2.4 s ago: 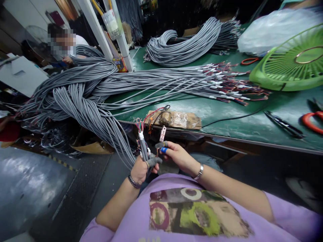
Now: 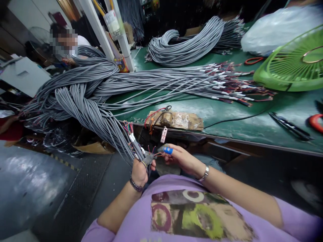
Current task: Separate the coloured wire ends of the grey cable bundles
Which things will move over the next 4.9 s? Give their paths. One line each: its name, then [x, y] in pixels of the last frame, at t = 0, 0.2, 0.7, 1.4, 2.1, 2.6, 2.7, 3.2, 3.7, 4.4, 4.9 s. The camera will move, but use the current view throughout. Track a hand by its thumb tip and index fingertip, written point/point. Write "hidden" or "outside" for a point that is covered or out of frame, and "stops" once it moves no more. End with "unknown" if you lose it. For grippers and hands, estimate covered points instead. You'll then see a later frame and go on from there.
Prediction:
bunch of grey cables with coloured wire ends: [139, 151] [141, 151] [143, 152] [146, 153] [148, 142] [150, 141] [149, 141] [151, 141] [152, 140] [147, 143] [146, 143]
left hand: [153, 154]/[153, 160] [156, 155]/[155, 160] [157, 158]/[156, 164] [160, 159]/[159, 166] [164, 151]/[164, 155] [165, 148]/[164, 152] [164, 149]/[164, 153] [165, 150]/[164, 152] [165, 149]/[164, 152] [161, 151]/[162, 156] [161, 147]/[162, 152]
right hand: [163, 150]/[164, 155] [157, 153]/[160, 154] [164, 146]/[163, 145] [159, 154]/[163, 149] [166, 131]/[164, 138] [165, 128]/[161, 133] [165, 127]/[161, 133] [166, 128]/[160, 134] [165, 128]/[160, 133] [166, 129]/[162, 134] [164, 131]/[163, 137]

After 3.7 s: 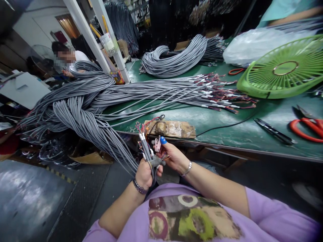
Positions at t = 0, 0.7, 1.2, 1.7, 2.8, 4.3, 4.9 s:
bunch of grey cables with coloured wire ends: [147, 150] [143, 153] [141, 153] [142, 152] [140, 153] [143, 160] [142, 160]
left hand: [160, 159]/[159, 161] [156, 161]/[157, 166] [156, 157]/[157, 162] [158, 155]/[159, 161] [156, 157]/[157, 162] [157, 163]/[159, 171] [157, 164]/[158, 170]
right hand: [159, 137]/[155, 142] [159, 139]/[156, 143] [158, 140]/[157, 147] [162, 134]/[153, 147] [161, 139]/[156, 144] [154, 161]/[158, 164] [153, 163]/[157, 164]

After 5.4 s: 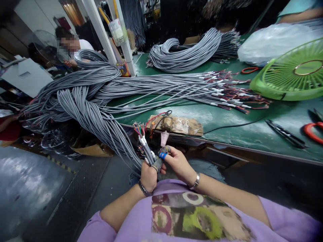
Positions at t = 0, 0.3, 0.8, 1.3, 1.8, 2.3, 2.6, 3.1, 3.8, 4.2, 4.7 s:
bunch of grey cables with coloured wire ends: [147, 152] [153, 153] [147, 153] [148, 144] [150, 144] [149, 148] [146, 148] [147, 146] [148, 150] [159, 155] [151, 152]
left hand: [162, 157]/[162, 163] [168, 161]/[166, 166] [164, 159]/[164, 164] [162, 154]/[161, 157] [163, 152]/[163, 153] [165, 156]/[165, 161] [163, 155]/[163, 160] [163, 151]/[164, 157] [165, 156]/[163, 161] [172, 165]/[171, 171] [167, 158]/[165, 162]
right hand: [159, 155]/[163, 155] [161, 154]/[163, 156] [171, 140]/[166, 145] [167, 133]/[161, 140] [165, 130]/[161, 137] [169, 131]/[161, 137] [165, 135]/[162, 138] [167, 132]/[164, 142] [170, 137]/[163, 149] [165, 159]/[171, 160] [169, 157]/[169, 158]

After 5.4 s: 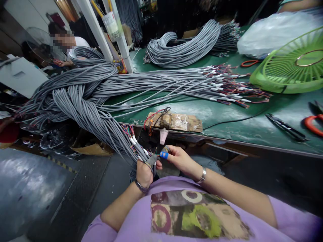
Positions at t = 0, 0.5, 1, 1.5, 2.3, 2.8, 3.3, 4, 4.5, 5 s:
bunch of grey cables with coloured wire ends: [141, 153] [143, 152] [151, 153] [149, 152] [145, 149] [149, 141] [151, 140] [147, 143] stops
left hand: [156, 154]/[157, 158] [158, 155]/[158, 161] [165, 160]/[165, 168] [163, 160]/[163, 167] [162, 156]/[160, 159] [165, 148]/[164, 152] [167, 149]/[165, 155] [163, 149]/[162, 155] [165, 147]/[164, 152] [165, 149]/[163, 154]
right hand: [160, 154]/[164, 157] [163, 154]/[161, 151] [164, 146]/[168, 145] [161, 156]/[163, 158] [170, 135]/[166, 145] [168, 129]/[161, 140] [166, 127]/[159, 135] [165, 132]/[161, 137] [167, 126]/[160, 136] [170, 126]/[160, 133]

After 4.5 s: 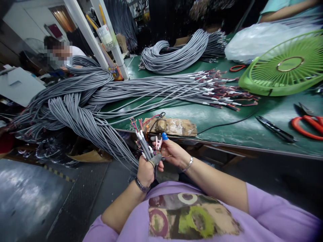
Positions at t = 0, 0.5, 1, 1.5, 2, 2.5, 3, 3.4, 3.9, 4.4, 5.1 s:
bunch of grey cables with coloured wire ends: [145, 148] [144, 149] [141, 151] [144, 149] [138, 152] [140, 149] [142, 150] [144, 156] [144, 155] [150, 158] [148, 159]
left hand: [161, 153]/[161, 158] [161, 156]/[159, 161] [158, 155]/[158, 161] [160, 153]/[160, 159] [156, 156]/[156, 161] [156, 151]/[157, 157] [158, 154]/[159, 160] [159, 161]/[161, 168] [161, 163]/[160, 167] [165, 169]/[164, 176] [162, 166]/[161, 172]

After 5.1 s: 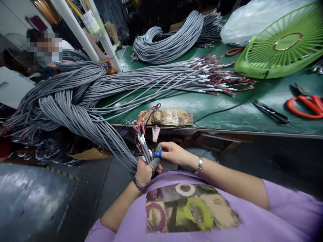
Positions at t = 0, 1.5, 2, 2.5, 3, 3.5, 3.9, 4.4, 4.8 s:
bunch of grey cables with coloured wire ends: [146, 151] [141, 151] [139, 152] [140, 151] [139, 149] [137, 147] [137, 141] [140, 139] [141, 139]
left hand: [160, 157]/[159, 163] [156, 157]/[156, 162] [156, 159]/[157, 164] [157, 157]/[156, 161] [156, 154]/[155, 159] [153, 152]/[154, 156] [153, 149]/[154, 153] [156, 147]/[157, 151] [155, 147]/[157, 151]
right hand: [154, 154]/[159, 155] [152, 154]/[155, 156] [153, 153]/[156, 154] [159, 147]/[158, 150] [157, 151]/[159, 152] [159, 150]/[163, 152] [157, 128]/[155, 136] [158, 125]/[152, 135] [157, 124]/[151, 131]

